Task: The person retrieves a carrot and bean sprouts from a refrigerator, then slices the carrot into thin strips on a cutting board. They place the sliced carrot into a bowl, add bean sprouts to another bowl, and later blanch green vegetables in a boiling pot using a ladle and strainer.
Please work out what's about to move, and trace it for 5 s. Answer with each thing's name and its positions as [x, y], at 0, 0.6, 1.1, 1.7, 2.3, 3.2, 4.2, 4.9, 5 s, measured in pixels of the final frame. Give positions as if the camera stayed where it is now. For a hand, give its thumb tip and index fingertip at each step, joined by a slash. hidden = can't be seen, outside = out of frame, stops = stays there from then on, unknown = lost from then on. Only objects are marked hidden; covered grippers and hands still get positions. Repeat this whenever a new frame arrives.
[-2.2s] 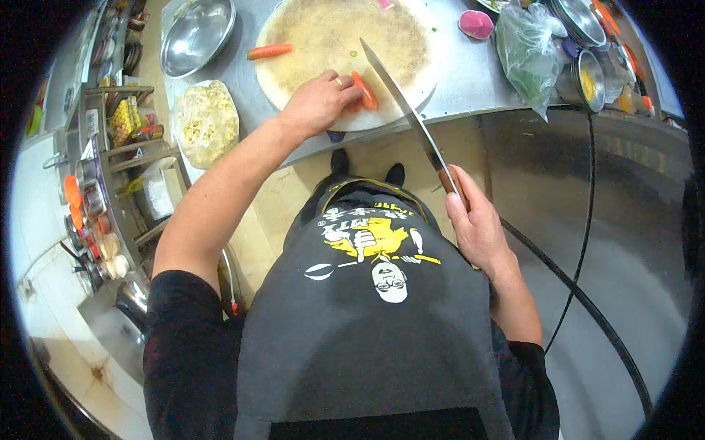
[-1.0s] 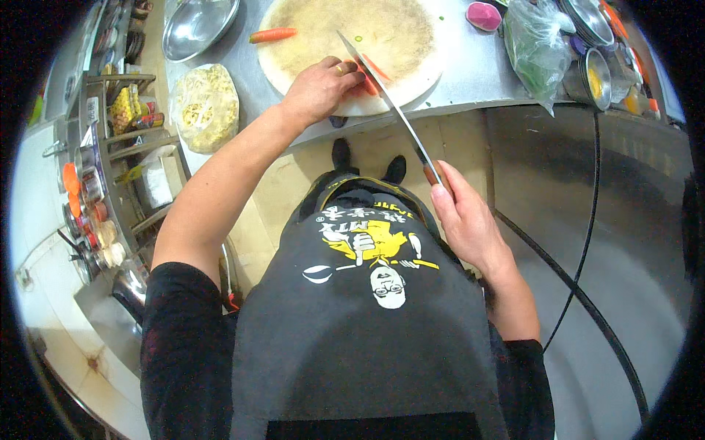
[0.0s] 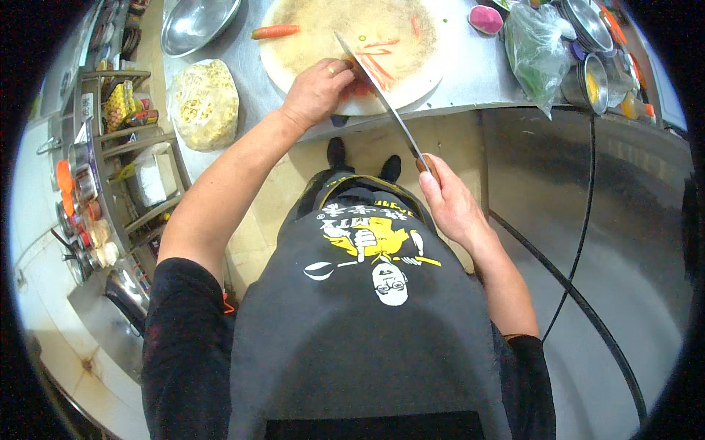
cleaver with wooden handle: [386, 103] [382, 107] [376, 102] [369, 102] [368, 107] [361, 106] [354, 106] [349, 109] [350, 112]
pile of cut carrot: [367, 80] [367, 79] [372, 73] [370, 70] [370, 69] [369, 68] [364, 69] stops
left hand: [341, 88]/[352, 78] [338, 88]/[351, 74] [340, 92]/[348, 80] [340, 94]/[346, 80] [337, 95]/[344, 82] [336, 97]/[338, 84] [332, 102]/[336, 90] [328, 105]/[330, 99] [327, 106]/[330, 100]
right hand: [423, 177]/[424, 159] [424, 182]/[422, 161] [418, 177]/[420, 156] [414, 179]/[414, 158] [411, 179]/[412, 158] [405, 175]/[405, 156] [398, 175]/[398, 156] stops

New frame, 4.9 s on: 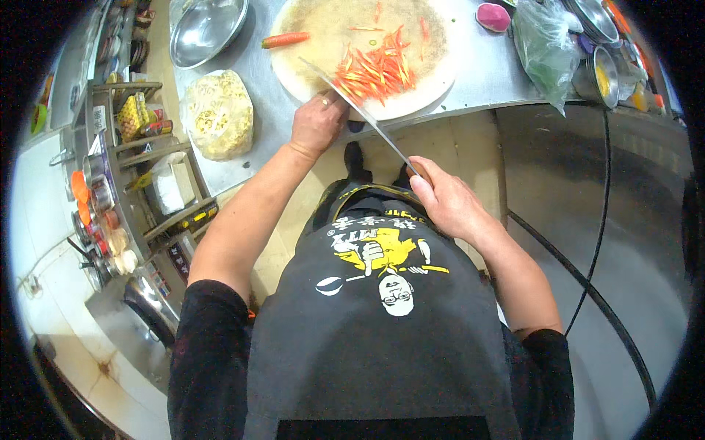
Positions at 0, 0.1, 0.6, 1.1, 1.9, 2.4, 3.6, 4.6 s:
cleaver with wooden handle: [365, 115] [365, 119] [461, 46] [452, 93] [445, 73] [389, 93] [401, 94] [448, 77]
pile of cut carrot: [374, 73] [373, 72] [391, 58] stops
left hand: [343, 111]/[345, 105] [342, 112]/[344, 106] [371, 74]/[373, 67] [395, 21]/[396, 13] [343, 48]/[346, 46] [322, 103]/[331, 91] [356, 85]/[358, 78] outside
right hand: [414, 182]/[415, 164] [414, 183]/[415, 163] [483, 124]/[480, 111] [461, 171]/[454, 164] [459, 155]/[455, 142] [450, 174]/[441, 154] [457, 163]/[445, 162] [488, 131]/[477, 136]

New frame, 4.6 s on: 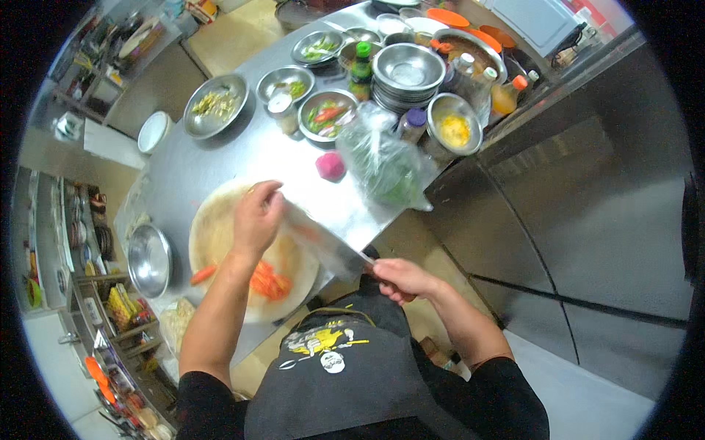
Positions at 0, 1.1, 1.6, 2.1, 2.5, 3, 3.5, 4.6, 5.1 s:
cleaver with wooden handle: [325, 244] [324, 238] [314, 256] [340, 254] [303, 282] [248, 289] [320, 246] [285, 282] [246, 322]
pile of cut carrot: [268, 280] [268, 280] [268, 280] [271, 283] [270, 275] [236, 241] [213, 211] stops
small steel bowl: [409, 67] [218, 179] [219, 198] [219, 198] [219, 198] [219, 198] [224, 191] [203, 228] [203, 228]
left hand: [280, 193]/[281, 183] [220, 198]/[221, 187] [252, 257]/[239, 249] [270, 272]/[256, 254] [288, 274]/[253, 265] [255, 230]/[236, 221] [205, 175]/[209, 174] [220, 300]/[213, 291] [383, 411]/[384, 412]
right hand: [375, 270]/[371, 276] [395, 266]/[390, 261] [392, 295]/[385, 274] [407, 268]/[400, 265] [367, 299]/[364, 298] [315, 297]/[311, 293] [394, 294]/[386, 287] [376, 264]/[362, 253] [296, 286]/[282, 280]

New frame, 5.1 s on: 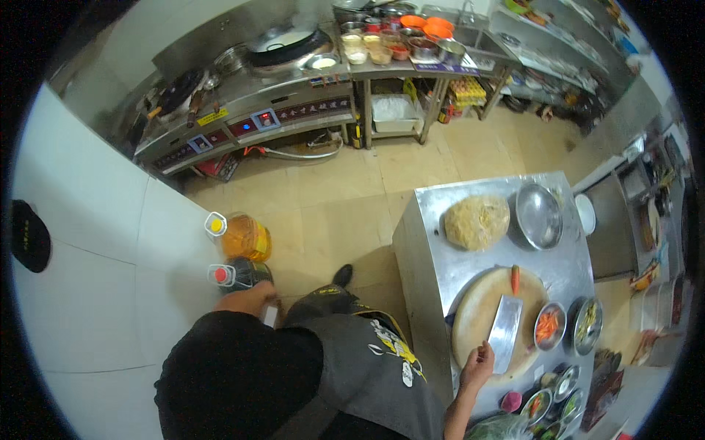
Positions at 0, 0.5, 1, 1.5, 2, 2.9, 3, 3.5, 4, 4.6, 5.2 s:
long steel ladle with wooden handle: [215, 97] [215, 97] [215, 97] [215, 97] [232, 55] [300, 23] [297, 30] [284, 30] [319, 48] [323, 57] [326, 57]
left hand: [279, 296]/[276, 293] [283, 227]/[284, 226] [274, 176]/[276, 175] [226, 127]/[224, 132] [244, 74]/[245, 73] [235, 174]/[235, 173] [236, 170]/[236, 170] [248, 148]/[249, 150] [272, 134]/[273, 136] [284, 129]/[285, 131] [281, 132]/[281, 133]
right hand: [474, 350]/[482, 342] [366, 239]/[368, 230] [344, 150]/[344, 149] [319, 90]/[319, 90] [247, 71]/[250, 70] [311, 36]/[314, 34] [304, 42]/[306, 42] [298, 35]/[297, 41] [332, 84]/[336, 77] [328, 100]/[334, 95] [332, 102]/[338, 98]

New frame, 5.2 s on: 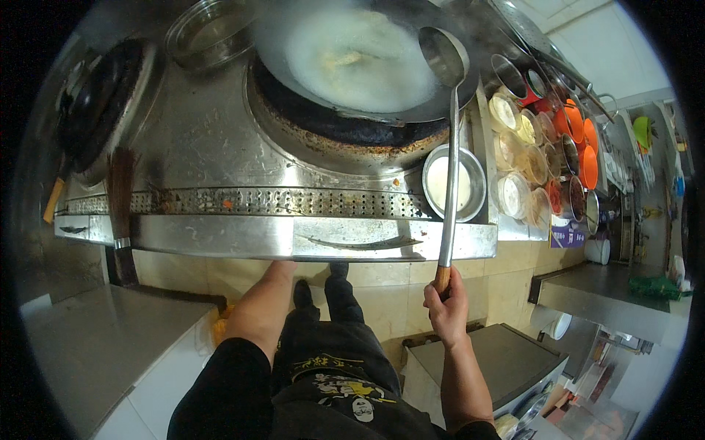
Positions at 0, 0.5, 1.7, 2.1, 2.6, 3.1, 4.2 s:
long steel ladle with wooden handle: [454, 159] [454, 160] [286, 135] [188, 168] hidden hidden hidden
clear plastic bag of bean sprouts: [506, 427] [506, 427] [506, 427] [506, 427] [506, 427] [506, 427] [492, 439]
left hand: [288, 227]/[288, 226] [286, 227]/[285, 227] [322, 283]/[332, 266] [208, 227]/[208, 238] [269, 232]/[269, 219] [432, 387]/[438, 382] [507, 433]/[505, 430]
right hand: [427, 289]/[435, 272] [428, 289]/[436, 271] [309, 298]/[319, 278] [365, 379]/[373, 371] [324, 424]/[320, 425] outside outside

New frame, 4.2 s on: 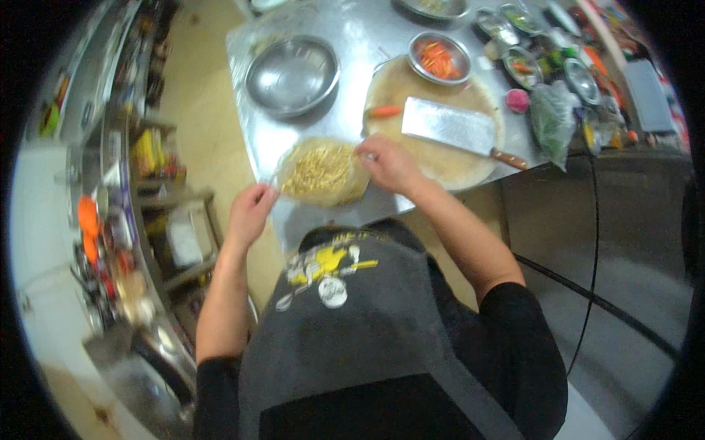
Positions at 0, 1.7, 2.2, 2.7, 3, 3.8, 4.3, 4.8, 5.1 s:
clear plastic bag of bean sprouts: [322, 173] [296, 98] [296, 104] [294, 97] [302, 115] [305, 114] [305, 116] [306, 134] [310, 135]
left hand: [271, 190]/[272, 189] [259, 88]/[276, 93] [260, 95]/[278, 100] [263, 91]/[281, 89] [274, 108]/[286, 102] [267, 98]/[289, 104] [285, 122]/[288, 112] [280, 133]/[272, 125] [283, 102]/[282, 98]
right hand: [363, 160]/[359, 145] [314, 60]/[304, 75] [311, 73]/[303, 86] [303, 68]/[298, 79] [309, 84]/[308, 93] [319, 75]/[311, 92] [316, 95]/[316, 87] [315, 101]/[326, 87] [305, 86]/[307, 72]

